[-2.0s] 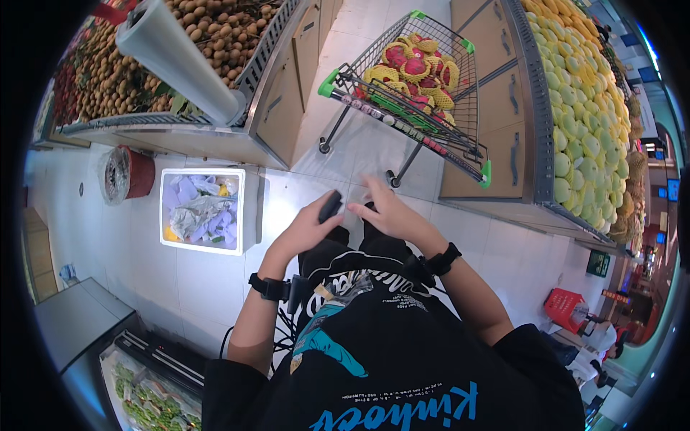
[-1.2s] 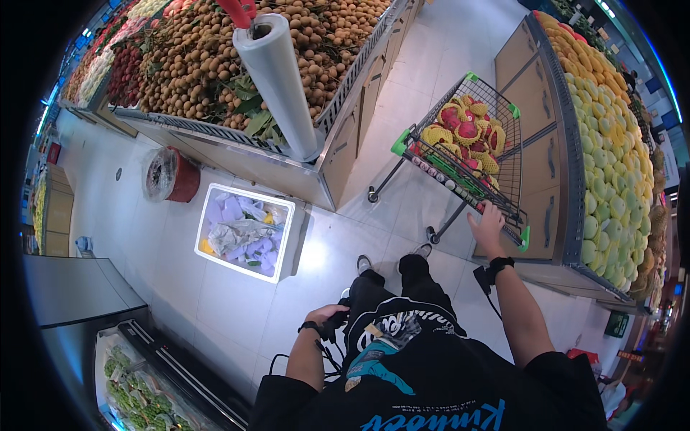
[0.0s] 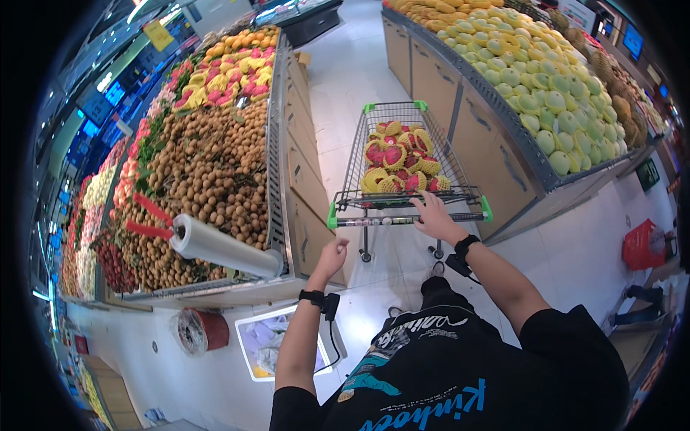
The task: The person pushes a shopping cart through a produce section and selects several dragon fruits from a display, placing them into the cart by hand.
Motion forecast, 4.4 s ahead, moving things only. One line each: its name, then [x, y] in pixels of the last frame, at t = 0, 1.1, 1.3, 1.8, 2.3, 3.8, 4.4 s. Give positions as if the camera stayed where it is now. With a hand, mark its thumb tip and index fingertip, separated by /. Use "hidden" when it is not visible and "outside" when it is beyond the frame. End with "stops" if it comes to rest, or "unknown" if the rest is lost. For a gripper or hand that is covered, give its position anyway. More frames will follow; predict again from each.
wire shopping cart with green corners: [401, 172] [410, 147] [420, 129] [437, 101] [413, 94] [330, 67] [323, 51]
left hand: [347, 249]/[347, 240] [412, 191]/[399, 204] [421, 175]/[409, 189] [427, 154]/[422, 165] [398, 142]/[395, 138] [337, 95]/[336, 97] [328, 72]/[327, 79]
right hand: [415, 223]/[412, 200] [441, 188]/[444, 172] [451, 169]/[452, 155] [462, 129]/[460, 125] [446, 128]/[448, 123] [373, 84]/[374, 82] [352, 68]/[349, 61]

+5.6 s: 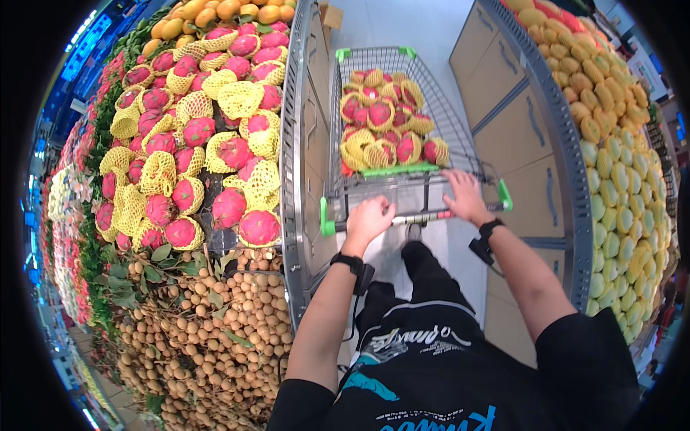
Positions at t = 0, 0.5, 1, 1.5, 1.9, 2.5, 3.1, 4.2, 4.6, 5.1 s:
wire shopping cart with green corners: [397, 140] [426, 90] [420, 75] [401, 64] [379, 65] [362, 65] [417, 26] [392, 37] [385, 55] [406, 40]
left hand: [393, 205]/[384, 208] [413, 157]/[399, 150] [416, 126]/[406, 128] [407, 111]/[397, 120] [396, 97]/[387, 106] [375, 85]/[371, 89] [396, 53]/[391, 51] [378, 58]/[371, 52] [355, 67]/[343, 60] [356, 75]/[343, 67]
right hand: [445, 196]/[444, 173] [465, 143]/[461, 122] [465, 120]/[461, 98] [454, 103]/[447, 83] [445, 98]/[436, 79] [429, 94]/[418, 78] [442, 53]/[440, 44] [398, 63]/[390, 59] [388, 86]/[377, 68] [391, 55]/[383, 47]

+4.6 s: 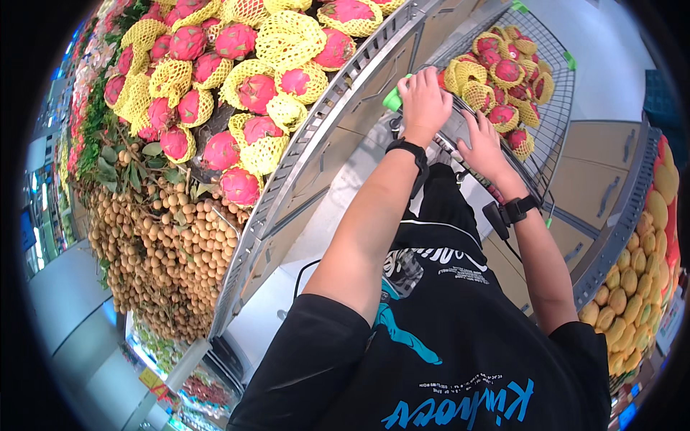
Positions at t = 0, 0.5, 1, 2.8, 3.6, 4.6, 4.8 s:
wire shopping cart with green corners: [491, 108] [507, 107] [516, 107] [501, 88] stops
dragon fruit in yellow foam net: [507, 71] [507, 71] [507, 71] [504, 64] [504, 65] [512, 95] [512, 95]
left hand: [443, 91]/[437, 71] [438, 97]/[432, 73] [454, 95]/[448, 71] [492, 30]/[496, 20] [496, 29]/[502, 20] [487, 31]/[492, 22] [487, 31]/[492, 22]
right hand: [458, 141]/[470, 109] [479, 149]/[485, 126] [556, 156]/[560, 143] [518, 60]/[526, 42] [520, 60]/[527, 43] [500, 48]/[498, 35] [497, 50]/[494, 37]

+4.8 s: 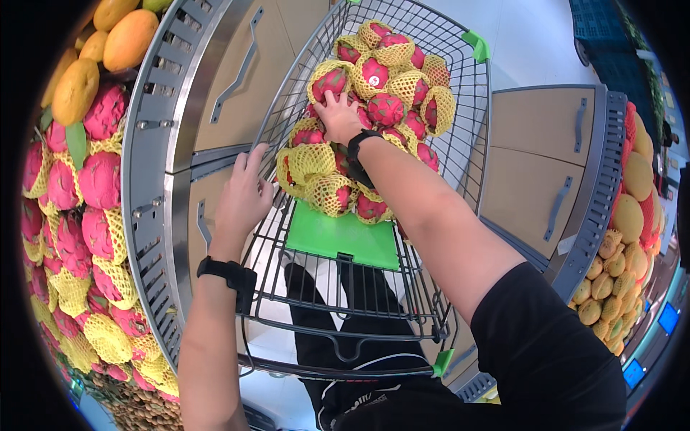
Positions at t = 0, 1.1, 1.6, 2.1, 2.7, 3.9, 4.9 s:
wire shopping cart with green corners: [361, 183] [360, 188] [358, 188] [358, 205] [358, 205] [323, 311] [295, 328]
large bare dragon fruit: [335, 114] [369, 120] [323, 167] [288, 244] [200, 376] [197, 407] [192, 413]
left hand: [258, 183]/[262, 147] [263, 180]/[267, 146] [282, 178]/[274, 139] [332, 290]/[301, 223] outside/[184, 404] outside outside
right hand: [325, 134]/[316, 109] [404, 105]/[378, 102] [363, 150]/[349, 142] [363, 221]/[316, 228] [333, 292]/[325, 281] [255, 414]/[241, 404] [208, 397]/[201, 391]

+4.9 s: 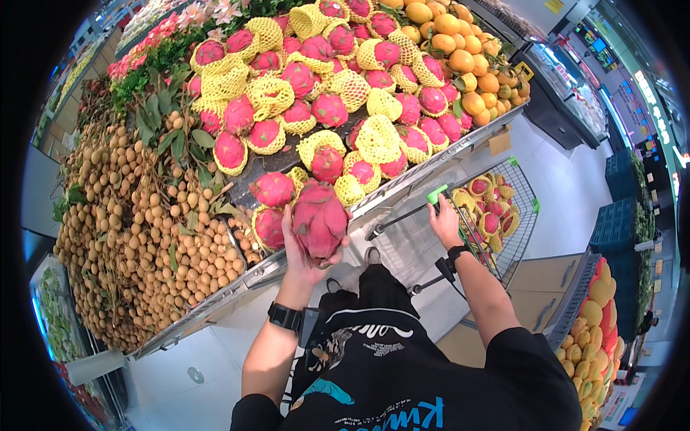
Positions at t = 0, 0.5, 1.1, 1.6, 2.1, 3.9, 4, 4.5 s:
wire shopping cart with green corners: [480, 224] [491, 214] [493, 199] stops
large bare dragon fruit: [319, 221] [357, 193] [372, 135] [388, 105] [372, 113] [277, 251] [277, 255] [281, 280]
empty yellow foam net sleeve: [378, 138] [378, 138] [378, 138] [378, 138] [378, 138] [378, 138] [378, 138] [347, 101]
left hand: [282, 204]/[334, 202] [325, 172]/[373, 178] [346, 115]/[376, 131] [370, 83]/[387, 98] [351, 94]/[367, 106] [250, 256]/[267, 232] [250, 260]/[267, 235] [256, 292]/[268, 260]
right hand: [429, 205]/[440, 195] [451, 199]/[460, 189] [459, 183]/[464, 177] [456, 179]/[465, 185] [442, 106]/[440, 96] [389, 132]/[382, 116] [385, 139]/[377, 123] [364, 108]/[355, 92]

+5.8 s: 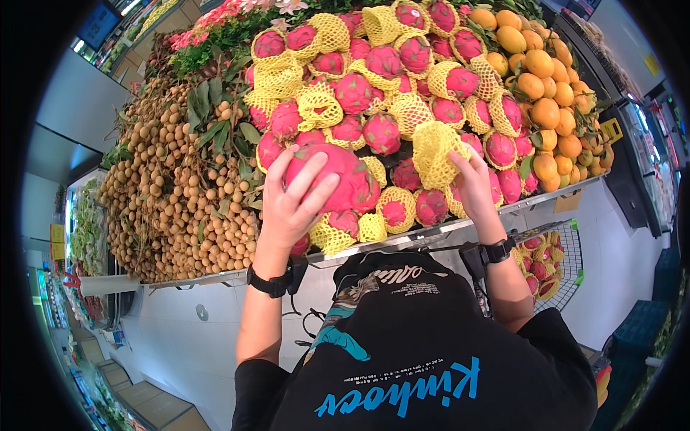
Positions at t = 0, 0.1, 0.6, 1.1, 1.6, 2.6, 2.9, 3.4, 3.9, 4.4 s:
large bare dragon fruit: [329, 178] [309, 182] [291, 182] [297, 184] [266, 185] [399, 160] [417, 172] [408, 180] [393, 186] [377, 184]
empty yellow foam net sleeve: [438, 154] [406, 149] [337, 169] [341, 168] [313, 184] [327, 177] [327, 177] [326, 179] [317, 184] [313, 176]
left hand: [324, 193]/[335, 173] [300, 191]/[321, 184] [282, 193]/[300, 182] [288, 197]/[301, 180] [259, 200]/[268, 180] [302, 171]/[303, 146] [303, 171]/[303, 151] [324, 176]/[323, 145] [302, 172]/[311, 168] [302, 176]/[305, 154]
right hand: [451, 153]/[447, 142] [418, 147]/[422, 132] [350, 180]/[353, 150] [346, 177]/[345, 162] [321, 163]/[324, 144] [418, 161]/[402, 148] [446, 172]/[416, 157] [429, 178]/[392, 164] [421, 178]/[390, 170] [396, 184]/[376, 173]

